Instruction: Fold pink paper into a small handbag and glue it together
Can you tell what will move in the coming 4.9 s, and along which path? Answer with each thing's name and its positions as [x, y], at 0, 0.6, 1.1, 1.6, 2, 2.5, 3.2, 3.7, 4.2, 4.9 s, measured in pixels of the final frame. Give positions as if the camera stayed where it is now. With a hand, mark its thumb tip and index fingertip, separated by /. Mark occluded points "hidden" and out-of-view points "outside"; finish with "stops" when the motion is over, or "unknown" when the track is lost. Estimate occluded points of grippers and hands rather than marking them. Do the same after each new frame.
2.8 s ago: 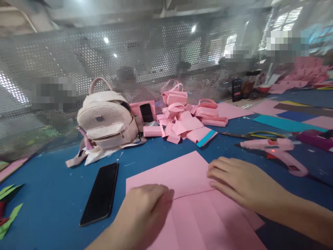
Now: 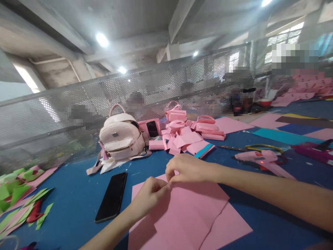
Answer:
creased pink paper sheet: [187, 212] [171, 210] [178, 208] [174, 199] [193, 200] [199, 212] [168, 188] [167, 185] [168, 188] [168, 188]
left hand: [174, 184]/[158, 196] [154, 190]/[138, 204] [153, 200]/[147, 229] [150, 196]/[146, 219] [180, 237]/[180, 249] [176, 214]/[180, 207] [161, 198]/[167, 188] [148, 212]/[154, 200] [152, 221]/[155, 203] [152, 224]/[153, 203]
right hand: [172, 180]/[172, 184] [177, 154]/[176, 156] [178, 168]/[177, 170] [174, 151]/[181, 155] [170, 154]/[167, 159] [157, 183]/[151, 194] [175, 193]/[167, 190] [194, 186]/[184, 186] [203, 185]/[191, 185] [205, 183]/[194, 184]

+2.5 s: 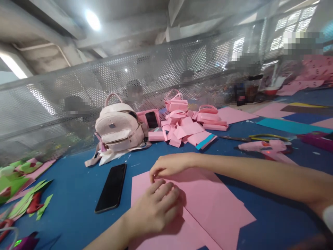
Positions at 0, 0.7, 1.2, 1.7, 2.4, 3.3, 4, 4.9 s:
creased pink paper sheet: [203, 205] [169, 180] [168, 177] [169, 180] [169, 180] [165, 181] [164, 179] [163, 179]
left hand: [178, 207]/[183, 200] [162, 190]/[168, 180] [149, 205]/[155, 192] [152, 214]/[155, 195] [153, 216]/[153, 195] [177, 193]/[182, 192] [179, 185]/[183, 189] [176, 185]/[183, 185]
right hand: [157, 175]/[152, 187] [177, 185]/[168, 181] [197, 178]/[186, 178] [206, 176]/[194, 176] [209, 175]/[197, 176] [196, 183]/[187, 187] [180, 182]/[186, 179] [180, 180]/[184, 182]

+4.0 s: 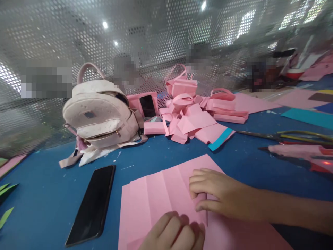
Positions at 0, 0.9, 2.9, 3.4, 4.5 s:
left hand: [196, 220]/[201, 224] [190, 219]/[201, 219] [188, 227]/[196, 227] [193, 230]/[199, 227] [195, 240]/[205, 226]
right hand: [194, 208]/[206, 205] [193, 203]/[200, 207] [204, 211]/[206, 218] [199, 211]/[202, 215] [194, 216]/[202, 208]

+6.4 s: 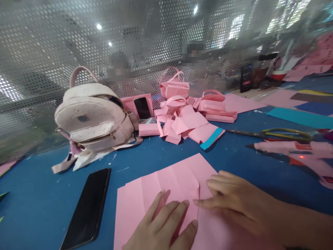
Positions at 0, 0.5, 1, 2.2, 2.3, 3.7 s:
creased pink paper sheet: [161, 203] [163, 208] [162, 203] [164, 194] [165, 196] outside
left hand: [182, 228]/[194, 221] outside/[195, 222] [183, 229]/[187, 217] [186, 207]/[187, 212] [189, 210]/[189, 211] outside
right hand: [214, 214]/[196, 209] [218, 202]/[197, 192] [220, 238]/[204, 236] [215, 184]/[211, 194] [215, 185]/[210, 193] [163, 190]/[164, 182]

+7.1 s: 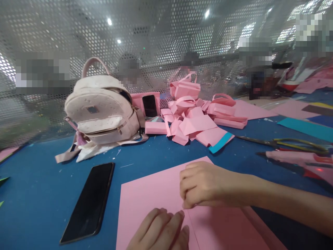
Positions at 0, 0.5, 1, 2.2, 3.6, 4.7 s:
creased pink paper sheet: [216, 215] [216, 216] [216, 215] [206, 220] [200, 213] [179, 206]
right hand: [186, 199]/[188, 211] [188, 204]/[191, 209] [191, 200]/[195, 210] [182, 194]/[181, 197] [185, 193]/[179, 198] [185, 170]/[192, 174]

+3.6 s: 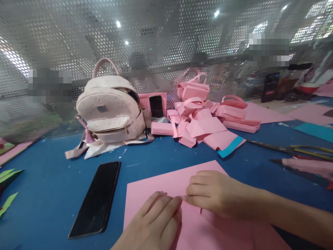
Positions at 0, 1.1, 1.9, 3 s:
creased pink paper sheet: [211, 221] [188, 212] [187, 210] [191, 231]
left hand: [176, 221]/[181, 210] [162, 196]/[167, 186] [164, 208]/[168, 195] [163, 232]/[167, 217]
right hand: [193, 199]/[187, 203] [195, 174]/[202, 178] [198, 177]/[207, 180] [198, 189]/[214, 189]

